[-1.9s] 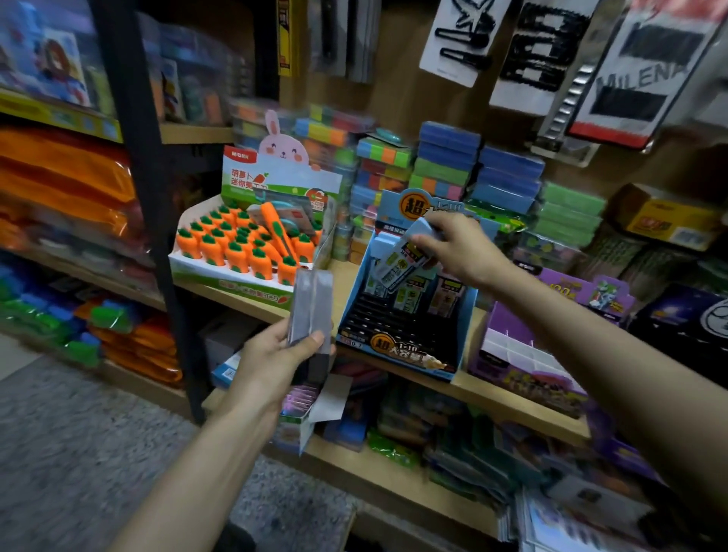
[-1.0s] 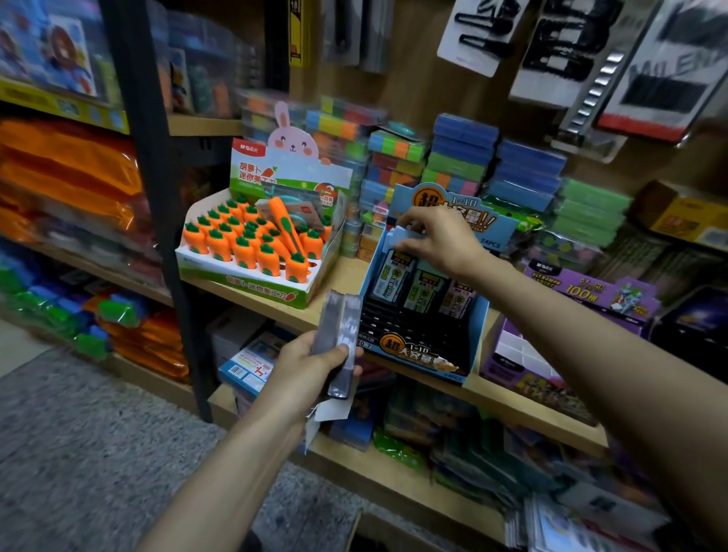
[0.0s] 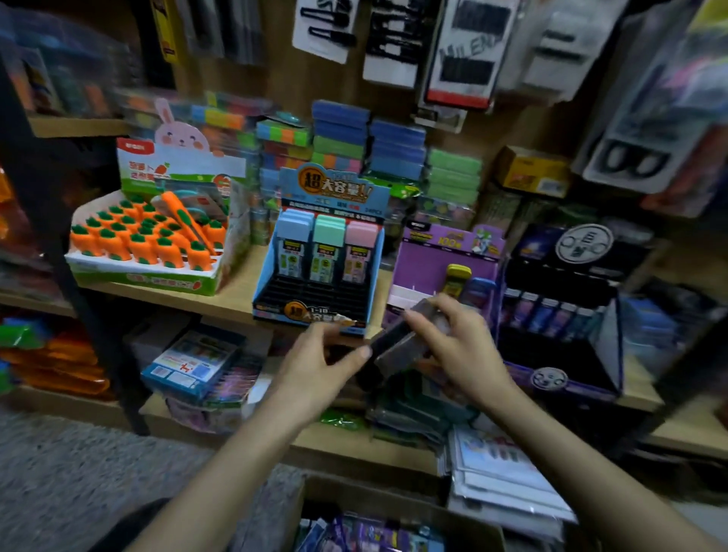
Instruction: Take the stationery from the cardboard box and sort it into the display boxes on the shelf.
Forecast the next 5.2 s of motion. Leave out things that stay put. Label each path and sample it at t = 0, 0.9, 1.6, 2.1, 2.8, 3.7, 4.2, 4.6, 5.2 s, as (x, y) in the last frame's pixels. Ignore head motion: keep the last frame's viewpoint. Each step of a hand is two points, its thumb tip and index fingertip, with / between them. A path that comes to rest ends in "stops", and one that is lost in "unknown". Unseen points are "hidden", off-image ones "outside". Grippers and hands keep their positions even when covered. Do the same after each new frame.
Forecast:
slim teal lead tube: (407, 347) (468, 436) (619, 311) (603, 318) (599, 329) stops
slim lilac lead tube: (396, 335) (436, 419) (448, 373) (464, 381) (474, 366) (520, 308) (514, 314) stops
left hand: (364, 346)/(350, 337) (483, 393)/(502, 396) (485, 324)/(483, 331) (504, 343)/(503, 349) (488, 322)/(513, 327) (448, 328)/(437, 306) (446, 338)/(447, 323) (374, 509)/(372, 493) outside
right hand: (403, 311)/(413, 326) (474, 363)/(462, 372) (642, 286)/(642, 275) (623, 294)/(622, 282) (510, 321)/(506, 328) (529, 287)/(539, 270) (534, 297)/(542, 289) (484, 503)/(487, 495) outside

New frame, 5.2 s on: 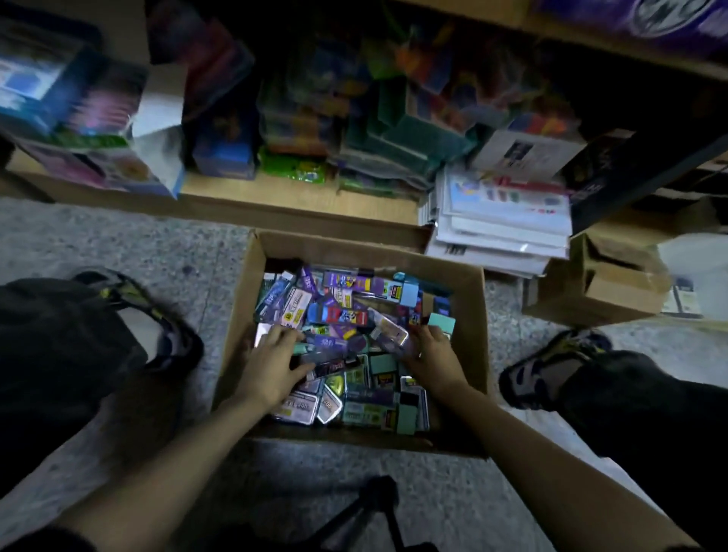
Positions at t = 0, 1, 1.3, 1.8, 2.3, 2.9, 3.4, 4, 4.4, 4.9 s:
pink-capped wide lead case: (388, 329) (402, 333) (411, 330) (393, 288) (499, 16) outside outside outside hidden outside
slim blue-green lead tube: hidden hidden hidden (421, 283) (678, 23) outside outside outside stops
slim dark red lead tube: (330, 366) (341, 353) (336, 338) (362, 274) outside outside outside outside hidden hidden
left hand: (312, 363)/(301, 336) (342, 373)/(324, 353) (346, 357)/(334, 346) (398, 291)/(366, 271) (487, 11)/outside outside outside outside unknown
right hand: (399, 354)/(411, 330) (404, 351)/(409, 335) (408, 339)/(412, 328) (410, 295)/(394, 283) outside outside outside outside unknown

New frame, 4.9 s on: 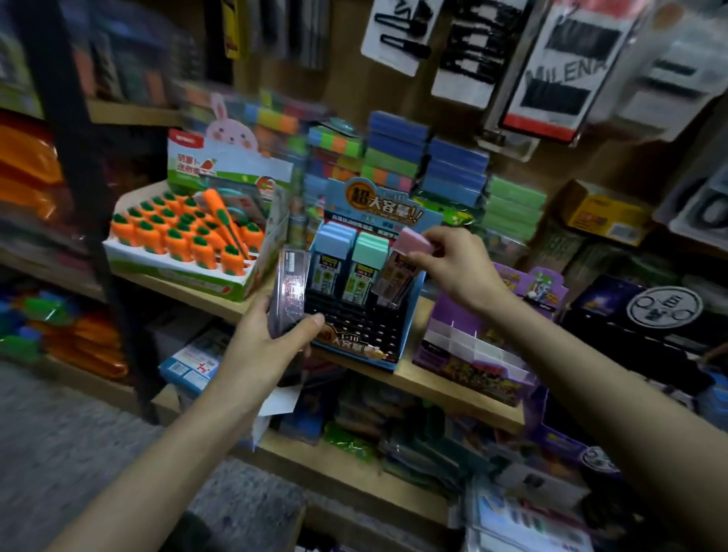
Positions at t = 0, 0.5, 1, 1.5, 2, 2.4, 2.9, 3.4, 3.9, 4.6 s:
pink-capped wide lead case: (399, 269) (397, 280) (395, 284) stops
slim violet lead tube: hidden hidden hidden (384, 334) (528, 408) (507, 450) (545, 509) (646, 392) (605, 388) (604, 389)
slim purple lead tube: (328, 302) (306, 301) (286, 300) (353, 333) (447, 389) (472, 406) (508, 430) (494, 401) (499, 407) (506, 463)
slim dark red lead tube: (291, 294) (291, 300) (297, 301) (365, 343) (465, 397) (466, 399) (525, 457) (518, 414) (509, 451) (493, 511)
left hand: (320, 313)/(308, 299) (320, 318)/(307, 301) (320, 322)/(323, 307) (390, 367)/(390, 340) (486, 425)/(486, 410) (502, 413)/(515, 412) (562, 483)/(565, 454) (541, 431)/(524, 430) (534, 430)/(530, 413) (545, 508)/(529, 489)
right hand: (409, 250)/(415, 249) (403, 269)/(413, 268) (404, 273)/(408, 255) (407, 326)/(393, 350) (538, 386)/(527, 403) (529, 492)/(504, 454) (558, 463)/(541, 458) (664, 373)/(668, 358) (613, 368)/(620, 362) (530, 478)/(519, 458)

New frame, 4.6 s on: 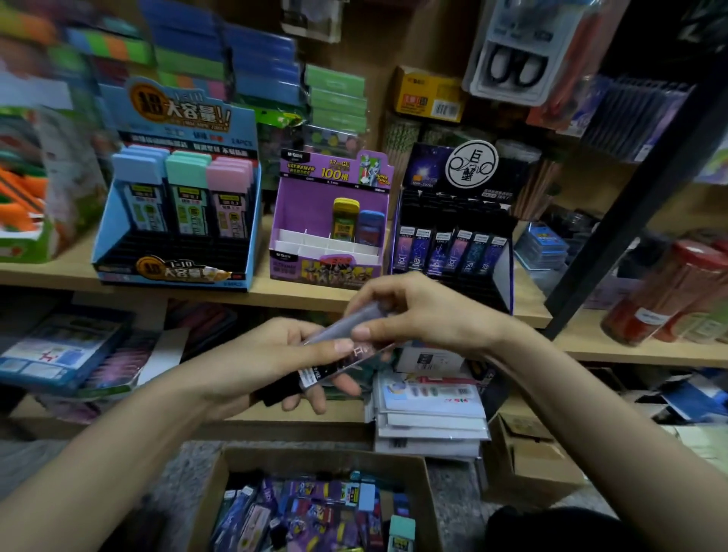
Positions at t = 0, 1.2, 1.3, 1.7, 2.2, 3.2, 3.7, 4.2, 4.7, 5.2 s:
slim purple lead tube: (341, 329) (369, 329) (386, 313) (469, 242) (463, 246) (456, 256) stops
slim dark red lead tube: (322, 368) (343, 332) (349, 327) (332, 304) (348, 303) (427, 307) (503, 242) (487, 245) (480, 254) (483, 266)
left hand: (354, 345)/(363, 343) (365, 295)/(393, 291) (367, 291)/(395, 297) (347, 259)/(355, 271) (362, 269)/(369, 281) (428, 291)/(431, 289) (414, 290)/(384, 242) (416, 288)/(386, 241) (416, 288)/(386, 240) (358, 389)/(347, 362)
right hand: (353, 330)/(346, 318) (364, 292)/(359, 299) (384, 281)/(381, 280) (486, 221)/(491, 218) (476, 223)/(477, 218) (434, 285)/(438, 283) (520, 219)/(514, 216) (503, 218)/(497, 216) (495, 231)/(492, 231) (457, 329)/(457, 322)

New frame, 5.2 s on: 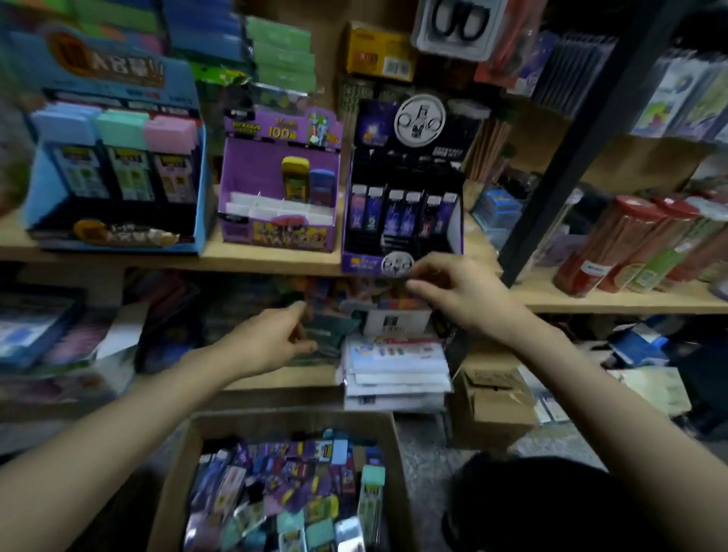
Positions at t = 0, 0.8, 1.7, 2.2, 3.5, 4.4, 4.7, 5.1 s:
red cartoon lead case with blue cap: hidden hidden (268, 497) (277, 489) (299, 479) (322, 454) (350, 395) (423, 245)
purple cartoon lead case: hidden hidden hidden hidden (274, 476) (278, 434) (276, 400) (247, 283)
purple cartoon lead case: hidden hidden hidden hidden hidden (284, 472) (262, 430) (234, 307)
bunch of pink lead case and two slim tubes: hidden hidden hidden (238, 499) (251, 511) (298, 499) (274, 457) (247, 331)
left hand: (317, 345)/(307, 321) (228, 523)/(224, 482) (227, 492)/(218, 492) (251, 500)/(221, 503) (260, 469)/(266, 465) (284, 400)/(304, 407) (270, 360)/(263, 380) (237, 245)/(237, 258)
right hand: (406, 279)/(406, 273) (326, 510)/(332, 484) (273, 510)/(279, 480) (276, 506)/(289, 484) (274, 490)/(281, 470) (288, 439)/(291, 430) (331, 361)/(329, 378) (422, 230)/(428, 236)

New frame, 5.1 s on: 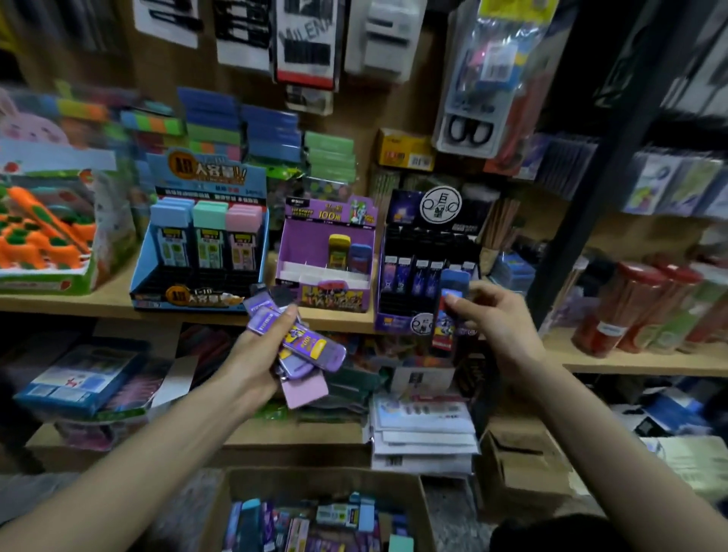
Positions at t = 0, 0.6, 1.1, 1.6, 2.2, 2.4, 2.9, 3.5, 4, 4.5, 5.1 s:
red cartoon lead case with blue cap: (448, 310) (339, 226) (362, 230) (352, 245) (353, 256) stops
purple cartoon lead case: (301, 339) (270, 294) (256, 302) (264, 319) (282, 288) (313, 253) (312, 233) (314, 246) (308, 248) stops
purple cartoon lead case: (290, 360) (261, 317) (248, 324) (255, 340) (246, 319) (228, 321) (207, 313) (210, 311) (230, 312) (292, 270) (320, 231)
bunch of pink lead case and two slim tubes: (300, 381) (276, 336) (262, 343) (270, 361) (271, 363) (250, 364) (228, 357) (225, 359) (250, 360) (270, 336) (235, 325)
left hand: (295, 308)/(295, 319) (259, 263)/(263, 270) (247, 270)/(247, 280) (257, 287)/(258, 299) (274, 309)/(278, 302) (255, 313)/(254, 309) (237, 302)/(238, 300) (237, 293)/(235, 307) (258, 293)/(261, 309) (287, 317)/(288, 311) (252, 298)/(252, 297)
right hand: (447, 297)/(451, 302) (350, 208)/(350, 202) (368, 213)/(365, 203) (346, 249)/(351, 248) (303, 297)/(300, 313) (330, 245)/(334, 244) (307, 222)/(319, 215) (309, 240)/(321, 235) (257, 307)/(272, 324) (319, 274)/(314, 285) (322, 207)/(328, 202)

